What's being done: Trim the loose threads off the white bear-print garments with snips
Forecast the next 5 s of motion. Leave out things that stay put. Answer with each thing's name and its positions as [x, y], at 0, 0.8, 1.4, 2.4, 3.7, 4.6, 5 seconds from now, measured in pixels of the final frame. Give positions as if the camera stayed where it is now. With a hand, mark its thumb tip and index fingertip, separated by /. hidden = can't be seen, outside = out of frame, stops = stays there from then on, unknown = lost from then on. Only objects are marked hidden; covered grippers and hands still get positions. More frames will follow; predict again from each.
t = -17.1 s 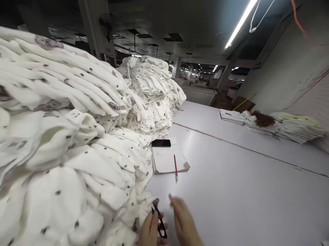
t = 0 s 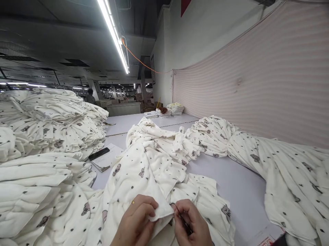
black thread snips: [184, 221] [175, 206] [175, 204] [191, 194] [189, 186] [187, 199] [185, 194]
white bear-print garment: [141, 193] [141, 195] [142, 193] [160, 185] [158, 178] [154, 179] [152, 179]
left hand: [149, 218]/[154, 222] [160, 208]/[158, 209] [164, 207]/[165, 211] [174, 178]/[173, 180] unknown
right hand: [175, 216]/[173, 217] [171, 206]/[170, 211] [168, 200]/[166, 204] [185, 191]/[181, 190] [189, 190]/[182, 182] [180, 197]/[176, 193] [178, 194]/[175, 190]

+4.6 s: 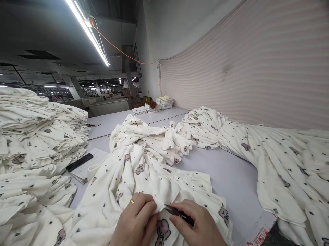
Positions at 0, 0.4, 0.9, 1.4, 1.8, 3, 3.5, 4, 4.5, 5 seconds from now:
black thread snips: [180, 215] [177, 209] [159, 209] [162, 213] [162, 210] [191, 213] [215, 218] [173, 241] outside [147, 229]
white bear-print garment: [138, 196] [135, 197] [125, 196] [124, 201] [124, 203] [104, 213] [145, 211] [134, 221] [121, 229] [108, 225]
left hand: [152, 208]/[159, 210] [150, 209]/[155, 211] [146, 201]/[148, 206] [148, 206]/[152, 200] [150, 214]/[154, 216] [92, 164]/[93, 164] [162, 208]/[161, 216] [138, 200]/[132, 206] [136, 245]/outside [121, 233]/[122, 243]
right hand: [171, 214]/[166, 208] [168, 211]/[164, 206] [152, 209]/[150, 204] [152, 209]/[151, 205] [154, 204]/[156, 213] [181, 204]/[177, 208] [199, 210]/[194, 205] outside/[165, 238] [151, 243]/outside [137, 234]/[140, 228]

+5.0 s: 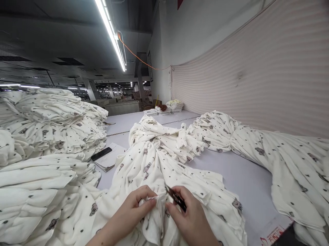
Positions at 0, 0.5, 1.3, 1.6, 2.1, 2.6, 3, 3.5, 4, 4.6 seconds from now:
black thread snips: [176, 198] [171, 204] [177, 218] [178, 217] [184, 216] [203, 208] [188, 189] [223, 198] [209, 198] [214, 214]
white bear-print garment: [147, 191] [146, 191] [147, 195] [147, 196] [150, 198] [144, 205] [163, 201] [178, 196] [183, 191] [175, 195]
left hand: [158, 197]/[157, 205] [158, 197]/[158, 204] [154, 211]/[156, 215] [153, 212]/[157, 215] [155, 202]/[155, 203] [136, 163]/[133, 166] [168, 182]/[167, 179] unknown
right hand: [169, 200]/[170, 197] [166, 203]/[162, 199] [167, 216]/[163, 216] [168, 217]/[165, 221] [175, 211]/[172, 211] [195, 204]/[190, 199] [178, 186]/[181, 189] [215, 191]/[210, 193] [202, 201]/[200, 194] [203, 215]/[198, 209]

